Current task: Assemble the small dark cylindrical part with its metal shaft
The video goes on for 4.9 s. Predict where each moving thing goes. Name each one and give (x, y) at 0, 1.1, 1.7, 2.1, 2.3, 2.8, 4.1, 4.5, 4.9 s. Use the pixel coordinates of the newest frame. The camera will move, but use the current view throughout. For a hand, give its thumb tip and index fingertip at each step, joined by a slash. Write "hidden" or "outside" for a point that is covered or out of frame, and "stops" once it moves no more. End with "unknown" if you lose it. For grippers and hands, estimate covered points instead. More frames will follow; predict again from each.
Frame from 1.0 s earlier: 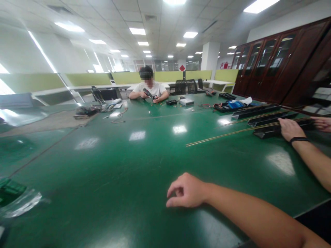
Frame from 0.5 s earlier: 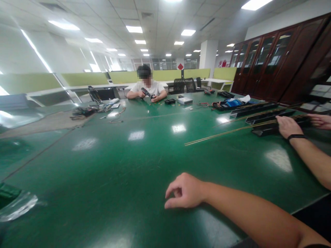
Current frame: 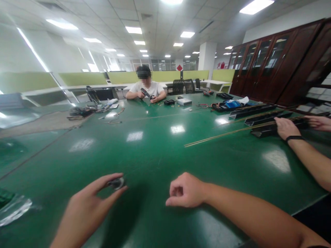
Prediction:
small dark cylindrical part with metal shaft: (117, 183) (169, 166) (168, 167) (167, 169) (168, 169) (169, 169) (168, 169) stops
left hand: (138, 181)/(134, 171) (172, 172)/(172, 165) (171, 172)/(169, 160) (169, 173)/(168, 166) (170, 173)/(170, 166) (170, 174)/(170, 164) (169, 173)/(168, 166) stops
right hand: (166, 207)/(173, 199) (170, 186)/(178, 182) (170, 184)/(176, 182) (173, 176)/(174, 169) (175, 175)/(173, 167) (175, 173)/(172, 169) (173, 172)/(172, 171) stops

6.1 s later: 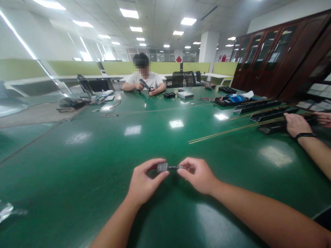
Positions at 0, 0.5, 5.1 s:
right hand: (178, 171)/(179, 170) (179, 169)/(179, 168) (173, 199)/(171, 194)

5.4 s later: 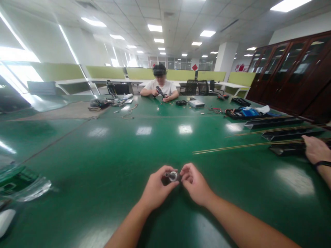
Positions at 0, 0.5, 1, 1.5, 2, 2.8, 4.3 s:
small dark cylindrical part with metal shaft: (173, 176) (174, 181) (176, 180) (176, 182) (177, 184) (173, 179) (173, 179)
right hand: (183, 181)/(181, 173) (181, 185)/(178, 179) (181, 185)/(177, 180) (179, 186)/(178, 180) (182, 187)/(178, 178) (181, 187)/(179, 173) (179, 183)/(178, 178)

